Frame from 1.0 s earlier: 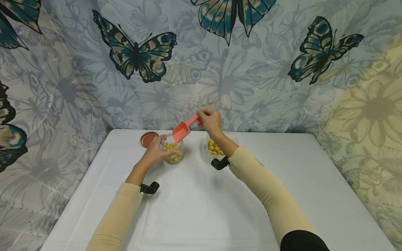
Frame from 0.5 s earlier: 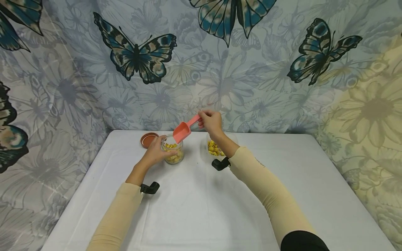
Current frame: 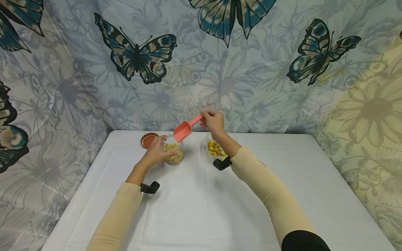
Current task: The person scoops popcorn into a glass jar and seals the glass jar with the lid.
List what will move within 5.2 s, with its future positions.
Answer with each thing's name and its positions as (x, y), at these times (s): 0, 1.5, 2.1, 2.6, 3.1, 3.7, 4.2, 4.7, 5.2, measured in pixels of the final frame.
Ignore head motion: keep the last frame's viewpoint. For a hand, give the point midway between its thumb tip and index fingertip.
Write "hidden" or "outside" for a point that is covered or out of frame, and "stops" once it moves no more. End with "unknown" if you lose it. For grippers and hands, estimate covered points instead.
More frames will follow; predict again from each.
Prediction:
pink plastic scoop: (186, 128) (202, 121) (211, 120) (218, 121) (225, 123) (231, 129) (232, 131) (229, 135) (229, 141)
left hand: (177, 144) (183, 133) (194, 132) (206, 133) (211, 139) (214, 147) (217, 148) stops
right hand: (207, 112) (224, 106) (234, 105) (240, 106) (247, 109) (249, 113) (242, 116) (239, 119) (244, 126)

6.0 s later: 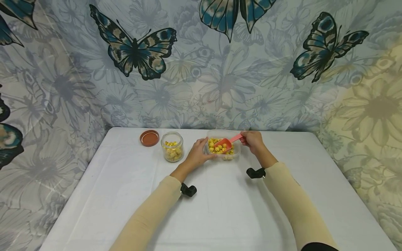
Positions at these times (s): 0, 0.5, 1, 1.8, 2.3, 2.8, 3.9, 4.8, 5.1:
pink plastic scoop: (227, 143) (226, 143) (228, 143) (229, 141) (229, 141) (230, 140) (230, 140) (230, 136) (228, 134)

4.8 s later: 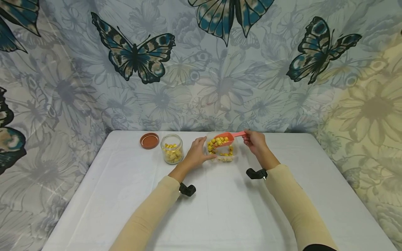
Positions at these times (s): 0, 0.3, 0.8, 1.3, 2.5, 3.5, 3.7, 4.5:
pink plastic scoop: (229, 138) (226, 136) (222, 131) (214, 127) (196, 128) (190, 129) stops
left hand: (217, 146) (216, 143) (213, 138) (204, 134) (180, 136) (175, 145) stops
right hand: (250, 131) (249, 129) (244, 124) (237, 120) (219, 119) (212, 117) (209, 113) (208, 111)

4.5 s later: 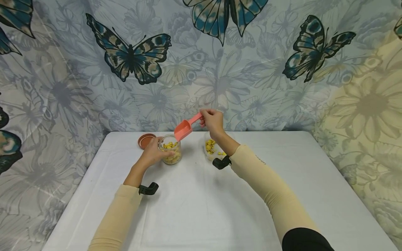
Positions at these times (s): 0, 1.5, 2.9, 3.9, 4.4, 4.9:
pink plastic scoop: (186, 128) (186, 128) (202, 123) (220, 121) (226, 126) (229, 132)
left hand: (173, 145) (173, 145) (177, 135) (200, 133) (211, 139) (212, 145)
right hand: (206, 111) (206, 112) (226, 108) (244, 110) (249, 112) (248, 116)

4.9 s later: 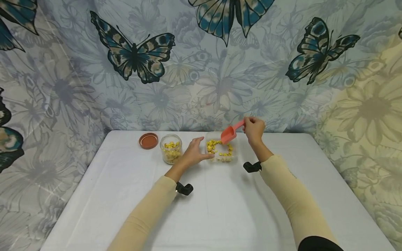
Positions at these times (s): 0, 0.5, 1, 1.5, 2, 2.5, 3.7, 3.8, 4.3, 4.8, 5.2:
pink plastic scoop: (231, 132) (229, 136) (220, 138) (223, 146) (223, 146) (224, 144) (226, 145) (226, 145) (229, 140) (233, 140) (225, 145)
right hand: (250, 117) (245, 122) (240, 125) (241, 135) (243, 137) (245, 136) (246, 137) (247, 137) (249, 131) (242, 122) (242, 133)

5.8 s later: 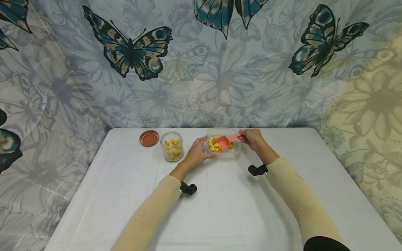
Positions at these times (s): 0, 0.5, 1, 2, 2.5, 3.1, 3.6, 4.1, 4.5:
right hand: (244, 133) (243, 131) (245, 133) (248, 134) (247, 133) (248, 132) (248, 131) (249, 128) (249, 124)

